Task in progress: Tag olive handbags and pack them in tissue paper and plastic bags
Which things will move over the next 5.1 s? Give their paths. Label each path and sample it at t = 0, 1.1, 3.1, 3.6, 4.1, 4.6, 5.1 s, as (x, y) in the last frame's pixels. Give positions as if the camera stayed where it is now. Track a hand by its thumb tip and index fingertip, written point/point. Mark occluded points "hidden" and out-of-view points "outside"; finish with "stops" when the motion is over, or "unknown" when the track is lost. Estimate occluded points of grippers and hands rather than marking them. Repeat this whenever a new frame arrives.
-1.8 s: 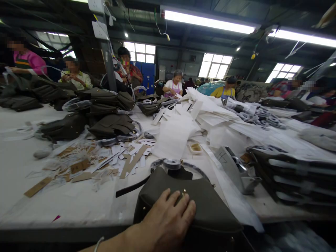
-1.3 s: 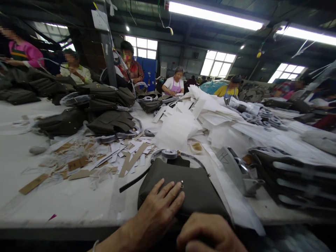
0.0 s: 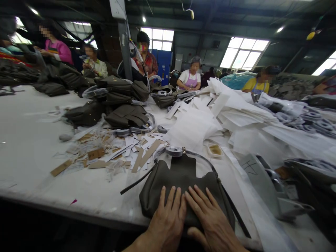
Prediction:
olive handbag: (183, 190) (183, 187) (178, 199) (180, 207) (183, 208) (183, 201) (183, 201)
white tissue paper sheet: hidden hidden (177, 169) (187, 188) (187, 192) (188, 188) (185, 189)
left hand: (185, 221)/(186, 197) (181, 205)/(182, 181) (189, 223)/(193, 205) (178, 221)/(185, 220) (169, 237)/(181, 227) (177, 205)/(177, 209) (184, 200)/(188, 192)
right hand: (190, 228)/(185, 195) (184, 212)/(185, 176) (194, 191)/(190, 192) (174, 210)/(171, 205) (177, 215)/(179, 214) (189, 192)/(184, 193) (185, 195)/(178, 197)

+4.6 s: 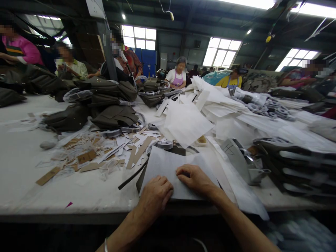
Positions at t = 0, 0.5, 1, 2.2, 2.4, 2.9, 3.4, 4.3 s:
olive handbag: (176, 185) (176, 185) (176, 185) (176, 181) (175, 180) (176, 178) stops
white tissue paper sheet: (178, 174) (176, 175) (175, 174) (178, 178) (178, 180) (177, 184) (178, 183) (178, 186)
left hand: (170, 190)/(171, 193) (176, 185)/(179, 178) (176, 188)/(180, 186) (174, 172)/(177, 170) (173, 171)/(176, 170) (174, 165)/(172, 166) (173, 162)/(170, 165) (163, 163)/(170, 163)
right hand: (180, 177)/(175, 178) (176, 179)/(171, 182) (180, 179)/(177, 182) (180, 166)/(180, 173) (179, 164)/(177, 167) (177, 161)/(179, 167) (178, 158)/(181, 164) (181, 155)/(184, 167)

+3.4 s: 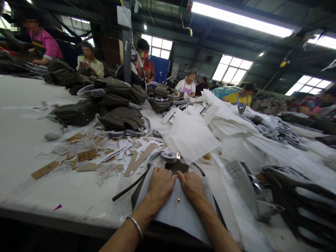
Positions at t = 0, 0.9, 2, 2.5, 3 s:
left hand: (175, 176)/(171, 179) (165, 176)/(173, 177) (178, 235)/(182, 211) (176, 238)/(182, 215) (178, 236)/(181, 218)
right hand: (180, 172)/(182, 180) (185, 171)/(187, 184) (178, 179)/(182, 186) (179, 206)/(173, 206) (178, 205)/(175, 211)

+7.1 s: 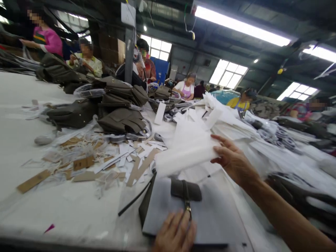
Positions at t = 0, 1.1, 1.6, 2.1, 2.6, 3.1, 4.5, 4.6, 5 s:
olive handbag: hidden (185, 202) (186, 204) (196, 210) (189, 205) (187, 206) (193, 206) (193, 208) (194, 210)
flat white foam pad: (186, 155) (179, 206) (179, 215) (181, 218) (188, 217) (186, 217) (190, 218) stops
right hand: (212, 147)/(212, 136) (210, 218)/(193, 203) (211, 227)/(190, 213) (208, 230)/(193, 214) outside/(193, 218) (199, 251)/(193, 217) outside outside outside

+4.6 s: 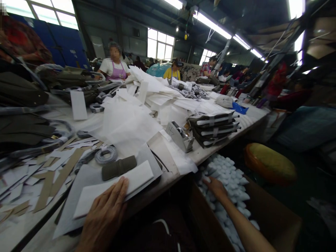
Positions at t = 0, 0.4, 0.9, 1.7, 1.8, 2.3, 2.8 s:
white tissue paper sheet: (105, 186) (105, 186) (118, 181) (118, 182) (119, 180) (115, 182) (115, 182)
flat white foam pad: (114, 189) (114, 189) (130, 175) (123, 182) (122, 183) (122, 188) (120, 188)
white foam tube: hidden (228, 166) (160, 205) (154, 190) hidden hidden hidden
left hand: (121, 198)/(129, 180) (122, 199)/(130, 181) (119, 194)/(128, 185) (123, 198)/(126, 189) (127, 198)/(129, 186) (128, 197)/(132, 182) (133, 199)/(133, 183)
right hand: (205, 179)/(206, 180) (259, 158)/(255, 159) (170, 183)/(170, 183) (147, 187)/(153, 185) (148, 188)/(153, 185) (141, 199)/(145, 202) (149, 188)/(137, 188)

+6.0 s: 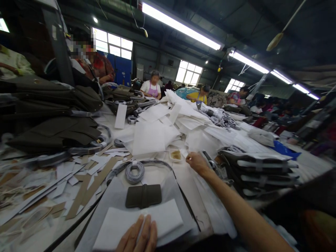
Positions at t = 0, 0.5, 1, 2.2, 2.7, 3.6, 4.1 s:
olive handbag: hidden hidden (135, 210) (132, 203) (136, 212) (144, 209) (143, 210)
white tissue paper sheet: (139, 213) (139, 213) (116, 200) (98, 206) (112, 205) (141, 205) (143, 205)
flat white foam pad: hidden hidden (125, 212) hidden (125, 208) (141, 219) (144, 221)
white foam tube: hidden hidden (170, 214) (149, 199) (157, 216) (174, 232) (169, 241)
right hand: (187, 162)/(186, 161) (200, 176)/(198, 179) (191, 185)/(194, 187) (146, 201)/(146, 190) unknown

